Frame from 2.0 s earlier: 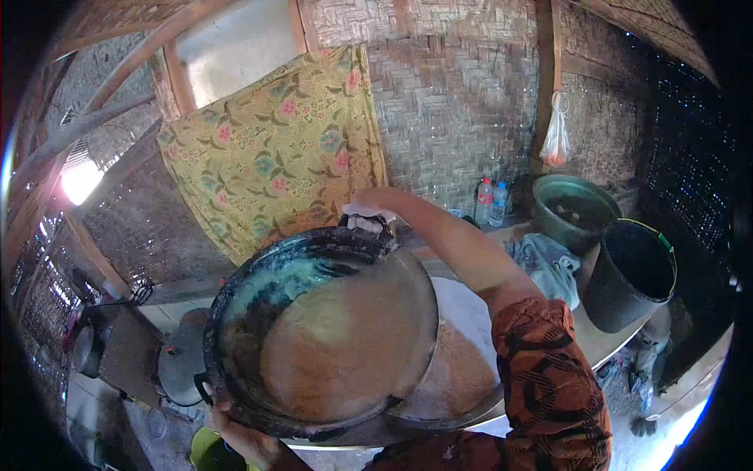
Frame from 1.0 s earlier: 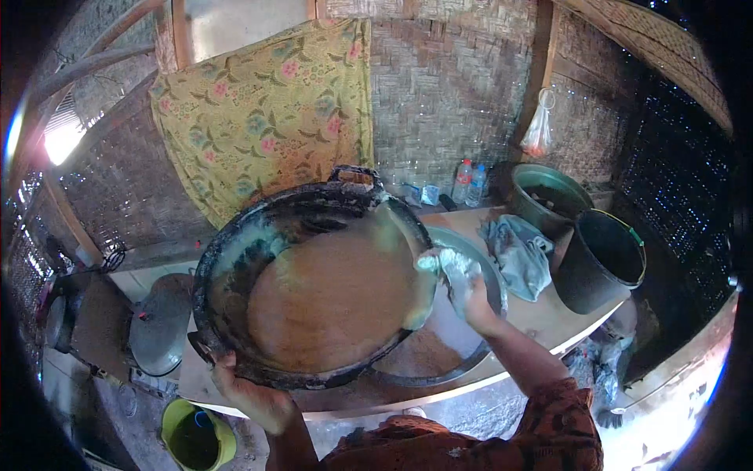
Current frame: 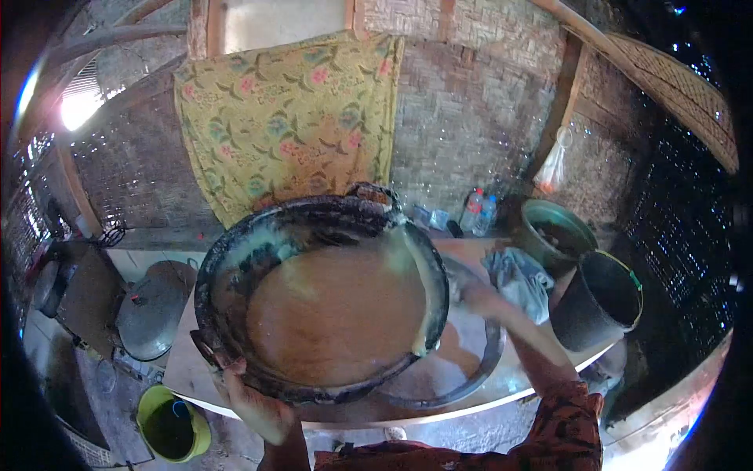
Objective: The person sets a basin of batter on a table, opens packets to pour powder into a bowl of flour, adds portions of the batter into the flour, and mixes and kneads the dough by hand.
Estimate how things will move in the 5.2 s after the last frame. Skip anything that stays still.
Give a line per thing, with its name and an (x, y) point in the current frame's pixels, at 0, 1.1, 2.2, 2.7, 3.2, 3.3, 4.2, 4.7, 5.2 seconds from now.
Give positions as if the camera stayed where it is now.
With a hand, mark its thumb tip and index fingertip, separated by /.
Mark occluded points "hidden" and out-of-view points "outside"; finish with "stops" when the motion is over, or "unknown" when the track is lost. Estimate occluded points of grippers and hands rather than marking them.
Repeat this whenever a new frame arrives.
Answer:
black two-handled basin of batter: (321, 298) (227, 320) (212, 355) (207, 345) stops
left hand: (239, 365)/(221, 334) (97, 363)/(109, 366) (128, 402)/(135, 386) (289, 372)/(271, 354) (343, 336)/(332, 316) (350, 335)/(337, 314) (348, 335)/(343, 311) (358, 330)/(351, 310) (364, 332)/(356, 313)
right hand: (448, 299)/(447, 285) (296, 185)/(292, 200) (379, 288)/(390, 282) (428, 309)/(435, 303) (416, 287)/(425, 283) (411, 289)/(420, 285) (343, 321)/(345, 316) (399, 286)/(396, 279) (400, 327)/(389, 314)

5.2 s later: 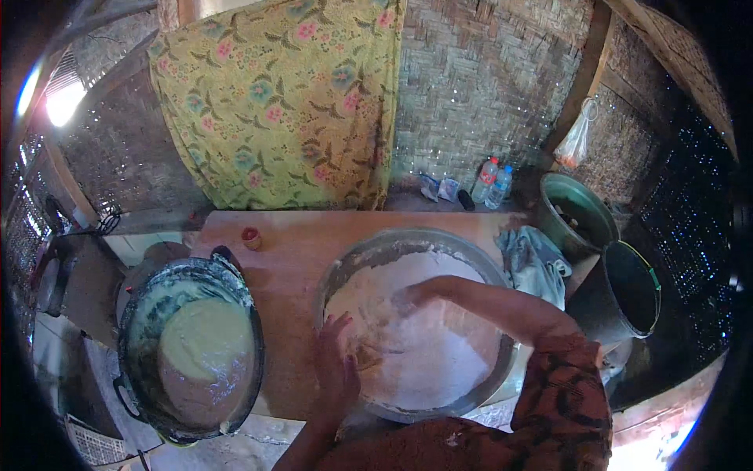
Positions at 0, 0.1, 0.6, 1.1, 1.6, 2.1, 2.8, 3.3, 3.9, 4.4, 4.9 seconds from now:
left hand: (354, 351)/(347, 321) (354, 350)/(347, 320) (353, 351)/(344, 319) (341, 360)/(339, 321) (373, 353)/(353, 323) (361, 324)/(332, 299) (373, 349)/(346, 311) (382, 351)/(362, 311) (381, 348)/(365, 312) stops
right hand: (401, 325)/(389, 307) (424, 343)/(410, 321) (429, 305)/(427, 284) (391, 328)/(380, 308) (384, 349)/(369, 334) (371, 288)/(363, 271) (451, 336)/(448, 310) (408, 349)/(397, 324) (346, 327)/(336, 306) (396, 294)/(388, 271) (412, 360)/(395, 331)

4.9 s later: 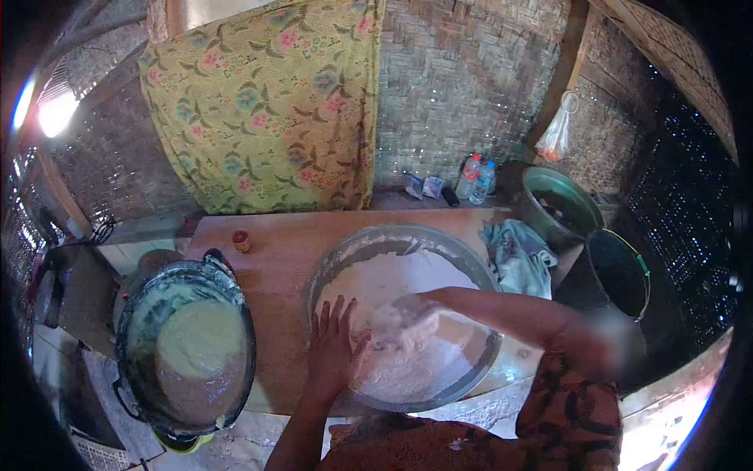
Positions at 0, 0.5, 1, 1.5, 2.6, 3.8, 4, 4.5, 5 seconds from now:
left hand: (369, 338)/(352, 302) (403, 369)/(374, 314) (376, 349)/(343, 301) (363, 336)/(346, 298) (428, 372)/(430, 329) (359, 200)/(347, 188) (418, 210)/(413, 207) (529, 254)/(528, 247) (326, 373)/(323, 363)
right hand: (398, 350)/(381, 323) (423, 327)/(431, 313) (385, 327)/(385, 312) (377, 394)/(357, 381) (391, 327)/(384, 308) (398, 324)/(393, 308) (429, 296)/(428, 283) (431, 308)/(423, 301) (423, 333)/(418, 324)

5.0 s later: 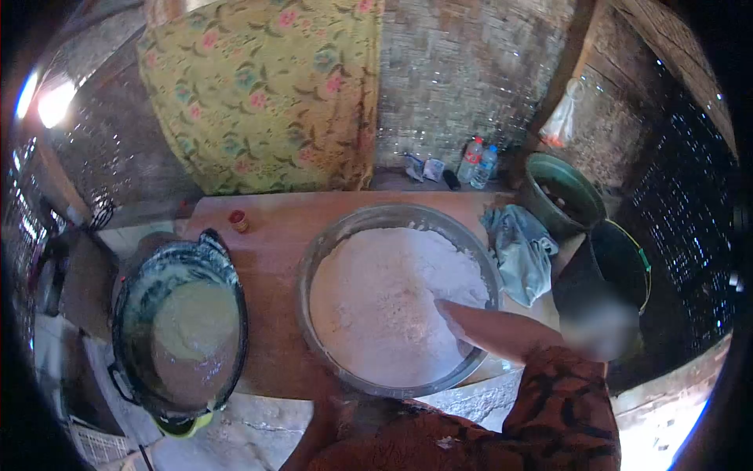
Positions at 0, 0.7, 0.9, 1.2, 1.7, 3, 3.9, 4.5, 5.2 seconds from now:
large metal bowl of flour: (399, 299) (385, 280) stops
left hand: (318, 355)/(316, 345) (297, 266)/(303, 257) (278, 258)/(288, 249) (267, 302)/(281, 285) (329, 294)/(301, 267) (339, 303)/(320, 260) (337, 296)/(312, 257) (338, 300)/(321, 260) (349, 294)/(328, 259)
right hand: (418, 316)/(414, 307) (359, 277)/(358, 269) (364, 289)/(361, 281) (388, 298)/(386, 292) (331, 342)/(318, 331) unknown

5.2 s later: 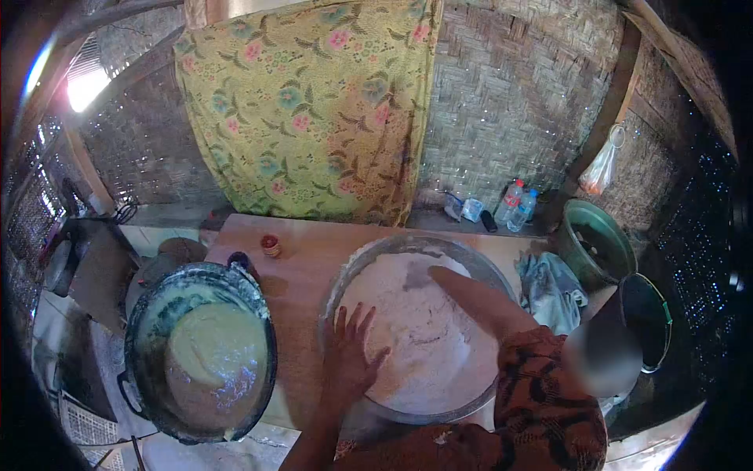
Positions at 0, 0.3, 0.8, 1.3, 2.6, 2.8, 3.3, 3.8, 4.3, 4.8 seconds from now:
left hand: (390, 349)/(372, 312) (362, 301)/(330, 278) (462, 254)/(459, 245) (379, 329)/(355, 288) (379, 355)/(367, 319) (382, 356)/(369, 319) (385, 354)/(371, 317) stops
right hand: (396, 292)/(384, 275) (398, 318)/(384, 300) (430, 353)/(421, 329) (404, 341)/(393, 313) (414, 362)/(400, 339) (439, 338)/(432, 313) (388, 337)/(381, 317) (456, 361)/(448, 340) (410, 358)/(402, 340) (411, 297)/(408, 284)

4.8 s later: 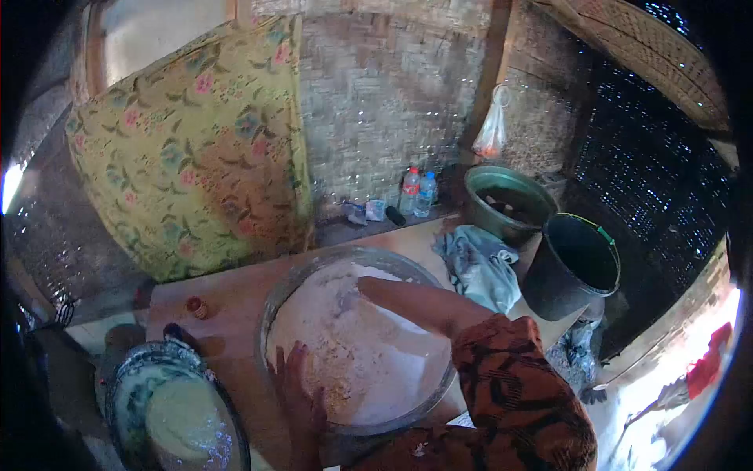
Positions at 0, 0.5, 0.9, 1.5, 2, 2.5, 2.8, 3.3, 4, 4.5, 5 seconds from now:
left hand: (326, 380)/(301, 349) (316, 382)/(291, 351) (321, 382)/(295, 351) (324, 382)/(298, 352) (318, 383)/(295, 354) (290, 393)/(286, 353) (294, 388)/(286, 351) (311, 386)/(294, 351) (322, 380)/(295, 351) (321, 379)/(298, 347) (319, 385)/(294, 352)
right hand: (336, 314)/(330, 303) (357, 333)/(348, 326) (375, 322)/(364, 319) (370, 333)/(359, 332) (361, 339)/(352, 339) (338, 395)/(326, 394) (299, 374)/(288, 370) (355, 369)/(338, 359) (330, 354)/(314, 342) (377, 321)/(366, 304) (328, 356)/(315, 338)

